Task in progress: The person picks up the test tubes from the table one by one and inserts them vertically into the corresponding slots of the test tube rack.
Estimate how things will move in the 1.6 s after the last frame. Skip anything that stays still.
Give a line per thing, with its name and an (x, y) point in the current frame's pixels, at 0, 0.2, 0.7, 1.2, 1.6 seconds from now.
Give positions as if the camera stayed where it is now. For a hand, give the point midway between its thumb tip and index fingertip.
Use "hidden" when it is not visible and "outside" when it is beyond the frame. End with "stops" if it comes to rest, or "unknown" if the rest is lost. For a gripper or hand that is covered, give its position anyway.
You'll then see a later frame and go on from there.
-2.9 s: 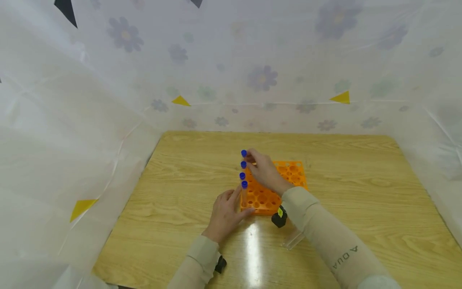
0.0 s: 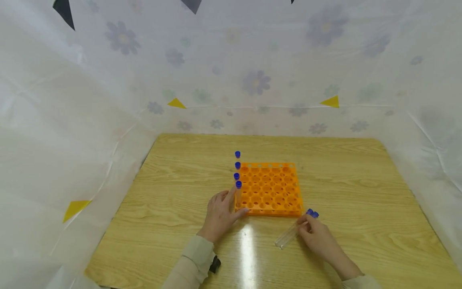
clear test tube with blue cap: (297, 231) (298, 231) (301, 232) (307, 228) (317, 217)
right hand: (300, 226) (301, 227) (301, 228) (306, 221) (314, 213)

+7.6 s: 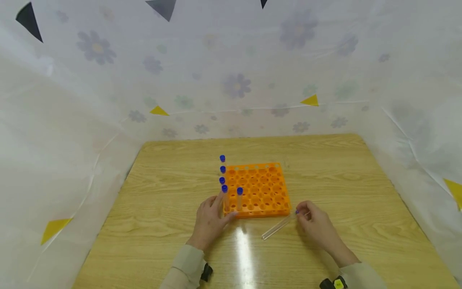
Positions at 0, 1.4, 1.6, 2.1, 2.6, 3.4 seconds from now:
clear test tube with blue cap: (281, 225) (297, 232) (299, 228) (300, 221) (294, 212) (273, 195)
right hand: (300, 212) (300, 215) (302, 213) (301, 203) (295, 190) (273, 181)

